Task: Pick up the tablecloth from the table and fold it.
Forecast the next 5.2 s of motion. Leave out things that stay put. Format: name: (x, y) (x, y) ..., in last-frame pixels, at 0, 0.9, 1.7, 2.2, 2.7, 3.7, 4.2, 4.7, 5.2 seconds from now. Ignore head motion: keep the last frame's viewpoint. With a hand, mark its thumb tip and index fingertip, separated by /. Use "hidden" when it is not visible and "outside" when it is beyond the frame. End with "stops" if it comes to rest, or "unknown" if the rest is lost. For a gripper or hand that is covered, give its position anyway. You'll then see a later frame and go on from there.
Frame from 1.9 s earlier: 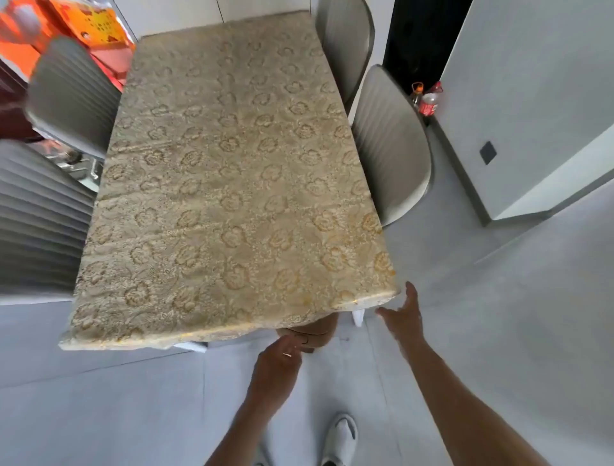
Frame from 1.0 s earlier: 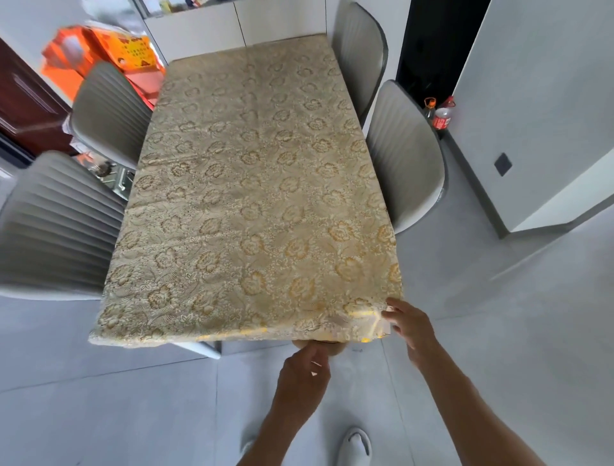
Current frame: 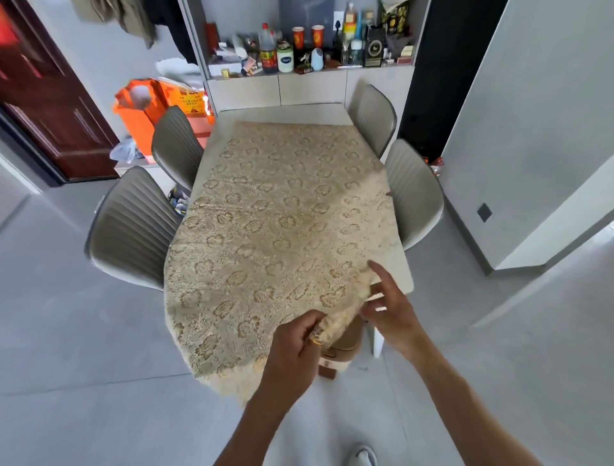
gold lace tablecloth: (278, 240) (263, 278) (301, 268) (329, 290) (333, 305) (387, 350) (387, 380) (352, 336) (357, 329)
left hand: (312, 343)/(335, 332) (323, 315)/(330, 331) (368, 282)/(382, 284) (361, 315)/(357, 328) (372, 362)/(386, 370) (362, 315)/(360, 323) (390, 343)/(384, 348) (304, 338)/(327, 315) (336, 336)/(349, 309)
right hand: (362, 309)/(364, 265) (367, 320)/(359, 300) (373, 340)/(360, 327) (396, 309)/(382, 315) (362, 291)/(358, 278) (420, 342)/(383, 320) (336, 312)/(342, 303) (361, 275)/(351, 281) (385, 251)/(360, 262)

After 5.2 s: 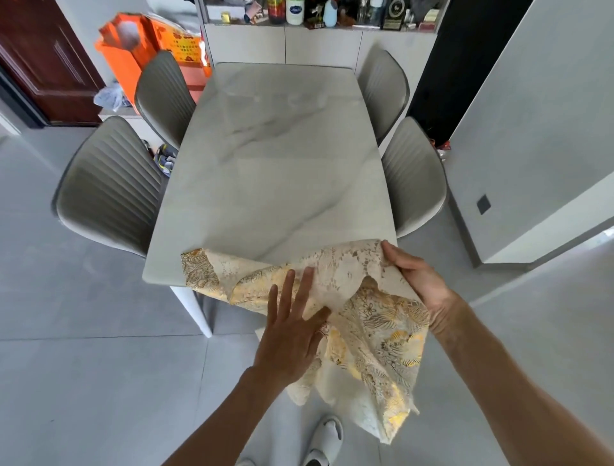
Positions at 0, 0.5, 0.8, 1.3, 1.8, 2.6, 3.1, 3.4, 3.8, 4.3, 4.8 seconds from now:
gold lace tablecloth: (341, 322) (343, 324) (337, 338) (288, 373) (213, 438) (308, 413) (391, 431) (393, 442) (329, 432) (256, 391) (248, 378)
left hand: (318, 327)/(334, 300) (309, 301)/(328, 286) (309, 276)/(320, 270) (313, 302)/(314, 293) (247, 318)/(248, 283) (325, 305)/(321, 322) (366, 334)/(382, 343) (387, 372)/(380, 365) (369, 346)/(369, 359) (266, 307)/(276, 319) (257, 316)/(209, 285)
right hand: (381, 244)/(352, 254) (389, 247)/(365, 255) (362, 283)/(360, 268) (344, 285)/(336, 288) (226, 379)/(234, 372) (412, 313)/(413, 331) (372, 358)/(385, 374) (369, 335)/(384, 352) (366, 347)/(379, 340) (271, 331)/(268, 308) (231, 287)/(255, 283)

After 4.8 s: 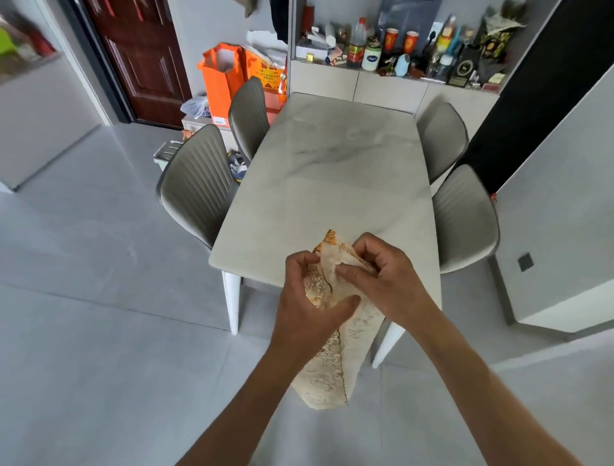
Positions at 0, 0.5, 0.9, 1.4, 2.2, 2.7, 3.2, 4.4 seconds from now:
gold lace tablecloth: (341, 341) (344, 343) (337, 350) (337, 357) (331, 384) (335, 380) (336, 361) (335, 376)
left hand: (351, 295)/(320, 263) (303, 332)/(295, 332) (354, 281)/(353, 285) (360, 299)/(358, 294) (350, 315)/(349, 310) (341, 305)/(337, 277) (336, 299)/(344, 296) (349, 311)/(351, 300)
right hand: (336, 268)/(356, 268) (364, 256)/(366, 262) (354, 273)/(354, 288) (364, 288)/(369, 284) (349, 319)/(351, 313) (346, 308)/(351, 311) (348, 305)/(351, 307) (348, 304)/(360, 315)

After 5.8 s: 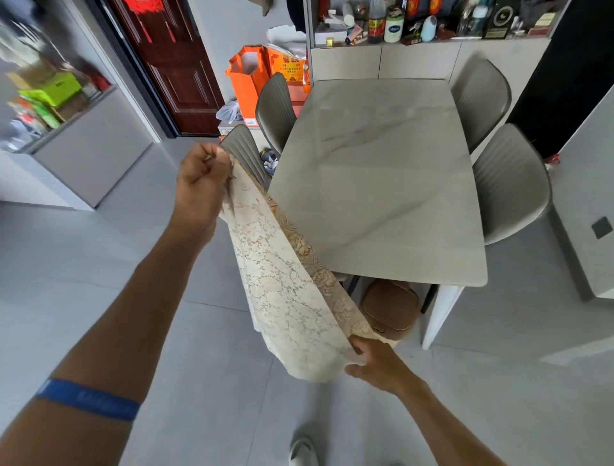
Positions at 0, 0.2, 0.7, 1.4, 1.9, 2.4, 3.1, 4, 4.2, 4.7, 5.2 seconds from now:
gold lace tablecloth: (288, 288) (267, 273) (222, 257) (214, 287) (215, 280) (217, 288) (216, 289) (228, 278) (229, 275) (241, 289) (243, 279)
left hand: (221, 159)/(226, 160) (191, 124)/(193, 123) (89, 47)/(90, 39) (35, 99)/(36, 90) (15, 187)/(19, 183) (17, 201)/(12, 197) (33, 203)/(29, 196) (14, 230)/(9, 225) (24, 239)/(19, 234) (53, 273)/(41, 265) (57, 275)/(41, 268)
right hand: (342, 372)/(340, 354) (325, 377)/(328, 351) (292, 352)/(297, 353) (332, 354)/(331, 334) (384, 287)/(384, 287) (390, 274)/(388, 276) (367, 297)/(365, 300) (396, 233)/(398, 225) (400, 212)/(397, 211) (401, 197)/(395, 194) (400, 181)/(393, 181)

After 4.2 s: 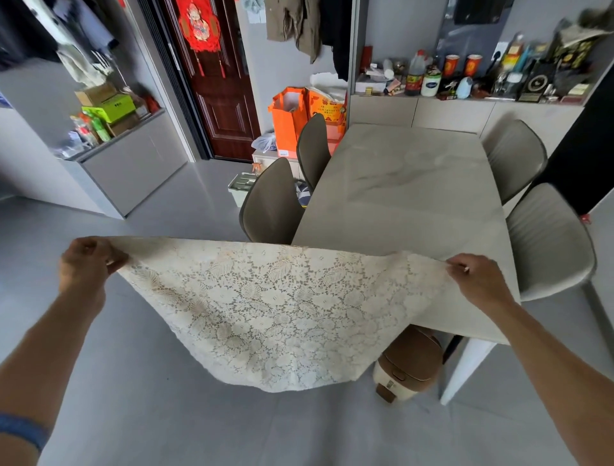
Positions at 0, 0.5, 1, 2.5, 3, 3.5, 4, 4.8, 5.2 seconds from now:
gold lace tablecloth: (283, 307) (292, 323) (296, 314) (322, 354) (338, 414) (337, 425) (341, 431) (351, 394) (365, 347)
left hand: (104, 251)/(103, 246) (119, 284)/(113, 277) (122, 287)/(113, 279) (184, 295)/(190, 282) (328, 361)/(343, 351) (334, 359)/(334, 352) (361, 377)/(355, 363) (306, 335)/(310, 326) (275, 307)/(282, 300)
right hand: (453, 264)/(450, 262) (455, 250)/(451, 246) (457, 235)/(450, 234) (460, 285)/(459, 269) (357, 372)/(345, 351) (356, 364)/(341, 355) (351, 370)/(352, 369) (416, 368)/(419, 370) (441, 324)/(445, 320)

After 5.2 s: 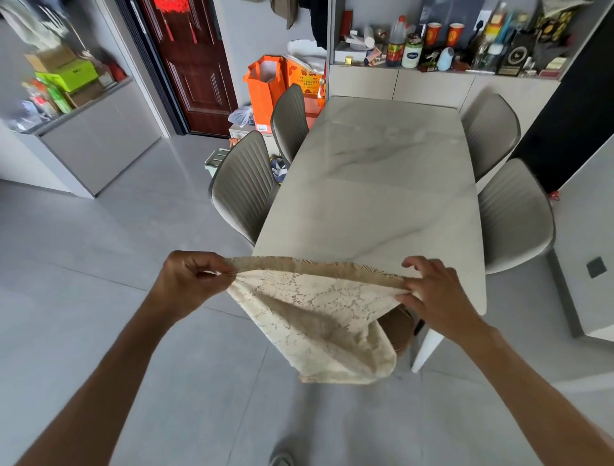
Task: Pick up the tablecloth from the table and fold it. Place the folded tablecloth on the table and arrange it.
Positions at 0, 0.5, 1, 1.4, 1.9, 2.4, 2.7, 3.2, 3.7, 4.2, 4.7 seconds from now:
gold lace tablecloth: (321, 317) (327, 290) (319, 310) (323, 293) (340, 266) (343, 245) (375, 177) outside (368, 174) (358, 194) (359, 199)
left hand: (229, 280)/(234, 272) (226, 255)/(226, 250) (236, 240)/(234, 241) (227, 223)/(228, 210) (254, 201)/(254, 197) (280, 147)/(283, 144) (326, 81)/(325, 80) outside (320, 212)/(319, 211) (309, 213)/(309, 215) (346, 220)/(342, 211)
right hand: (399, 293)/(404, 290) (406, 246)/(419, 245) (408, 242)/(416, 247) (421, 228)/(432, 233) (445, 193)/(452, 199) (464, 149)/(468, 161) (465, 84)/(468, 87) outside (424, 223)/(427, 225) (409, 226)/(412, 228) (409, 238)/(411, 234)

